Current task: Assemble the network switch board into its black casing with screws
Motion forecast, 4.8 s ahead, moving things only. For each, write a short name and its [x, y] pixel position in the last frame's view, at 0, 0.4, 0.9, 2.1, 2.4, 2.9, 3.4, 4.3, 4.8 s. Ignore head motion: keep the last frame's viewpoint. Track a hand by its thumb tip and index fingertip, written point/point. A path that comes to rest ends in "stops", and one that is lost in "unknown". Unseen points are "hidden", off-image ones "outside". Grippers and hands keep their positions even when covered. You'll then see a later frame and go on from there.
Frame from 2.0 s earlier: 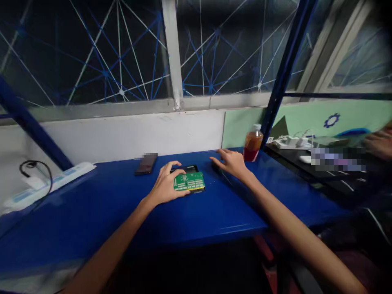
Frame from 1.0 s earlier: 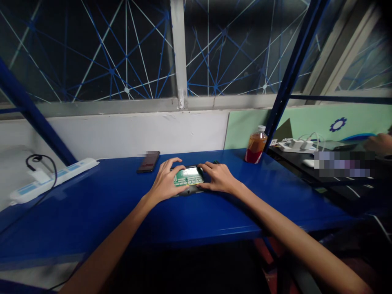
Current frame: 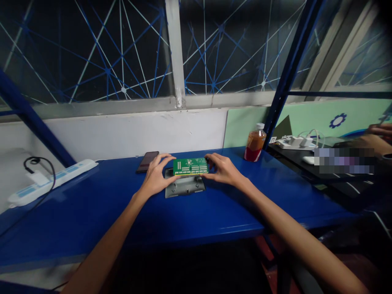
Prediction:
left hand: [178, 175]/[177, 159] [179, 175]/[177, 161] [178, 169]/[178, 167] [175, 169]/[169, 176] [176, 169]/[172, 175] [177, 164]/[174, 176] [175, 164]/[173, 180] [176, 169]/[171, 183] [171, 160]/[168, 174]
right hand: [204, 174]/[204, 159] [204, 172]/[203, 158] [204, 164]/[202, 159] [203, 171]/[200, 159] [203, 170]/[201, 165] [202, 169]/[210, 176] [202, 167]/[213, 176] [196, 183]/[208, 186] [201, 169]/[206, 174]

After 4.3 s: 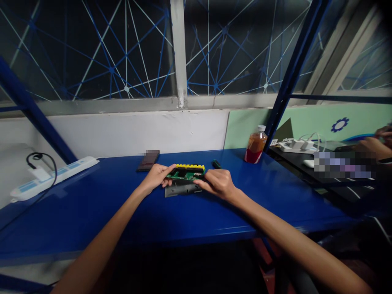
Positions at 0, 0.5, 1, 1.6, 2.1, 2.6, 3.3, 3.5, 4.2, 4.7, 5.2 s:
green circuit board with yellow ports: [186, 172] [185, 163] [188, 163] [191, 170] [189, 180] [189, 186] stops
left hand: [176, 168]/[171, 182] [172, 159]/[168, 173] [173, 161]/[173, 175] [178, 175]/[181, 171] [178, 193]/[182, 175] [177, 202]/[181, 180] [177, 201]/[181, 179] [175, 201]/[181, 180] [176, 202]/[181, 181] [177, 201]/[181, 180] [182, 198]/[185, 179]
right hand: [196, 183]/[208, 187] [201, 169]/[206, 174] [204, 167]/[204, 166] [202, 169]/[202, 171] [201, 188]/[199, 172] [201, 198]/[199, 177] [199, 196]/[198, 175] [199, 197]/[197, 176] [199, 197]/[197, 177] [199, 197]/[197, 177] [213, 157]/[220, 155]

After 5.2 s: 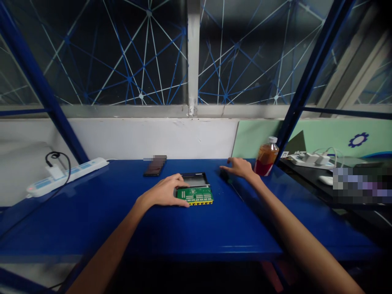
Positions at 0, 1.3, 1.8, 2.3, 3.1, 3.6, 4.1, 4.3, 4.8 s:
green and black screwdriver: [225, 175] [230, 163] [222, 166] [223, 164] [218, 162] [214, 159] [200, 168] [200, 169] [198, 171]
left hand: [189, 207]/[192, 187] [194, 206]/[196, 187] [203, 195]/[202, 184] [204, 188]/[204, 186] [206, 185]/[204, 188] [201, 180]/[201, 183] [193, 188]/[197, 183] [196, 191]/[199, 189] [197, 193]/[197, 192]
right hand: [221, 166]/[228, 164] [226, 156]/[227, 156] [217, 159]/[219, 157] [221, 154]/[222, 156] [222, 154]/[220, 151] [218, 153]/[219, 149] [198, 166]/[200, 157] [198, 169]/[199, 160] [196, 172]/[197, 162]

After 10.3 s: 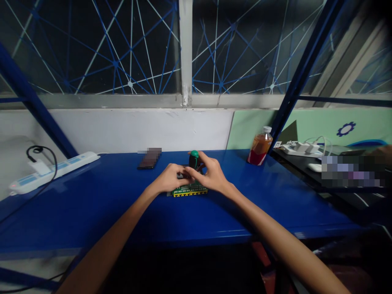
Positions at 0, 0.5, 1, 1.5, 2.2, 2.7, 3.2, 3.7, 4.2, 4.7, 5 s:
green and black screwdriver: [193, 163] [192, 163] [192, 163] [192, 162] [191, 162] [193, 162] [191, 162] [190, 163] [190, 164] [220, 148] [214, 154]
left hand: [192, 180]/[192, 182] [193, 180]/[195, 180] [191, 179]/[195, 179] [192, 179]/[194, 181] [191, 179]/[193, 181] [189, 179]/[194, 182] [192, 181]/[192, 181] [191, 180]/[189, 185] [191, 181]/[191, 184] [198, 189]/[199, 181] [199, 190]/[200, 183]
right hand: [189, 169]/[189, 155] [189, 169]/[189, 156] [189, 170]/[190, 157] [190, 169]/[190, 154] [191, 170]/[191, 154] [192, 170]/[191, 151] [190, 171]/[191, 153] [192, 173]/[189, 155] [187, 173]/[189, 155] [217, 149]/[220, 140] [213, 156]/[213, 150]

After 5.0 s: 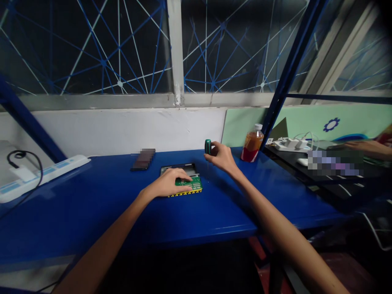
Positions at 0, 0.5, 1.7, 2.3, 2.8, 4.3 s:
green and black screwdriver: [208, 153] [205, 154] [203, 149] [203, 149] [204, 148] [197, 156]
left hand: [193, 189]/[194, 182] [193, 187]/[193, 182] [194, 180]/[193, 185] [193, 179]/[192, 186] [193, 178]/[193, 183] [196, 193]/[195, 183]
right hand: [207, 155]/[207, 149] [204, 157]/[204, 150] [200, 152]/[203, 144] [200, 152]/[203, 144] [201, 151]/[203, 143] [194, 158]/[196, 147]

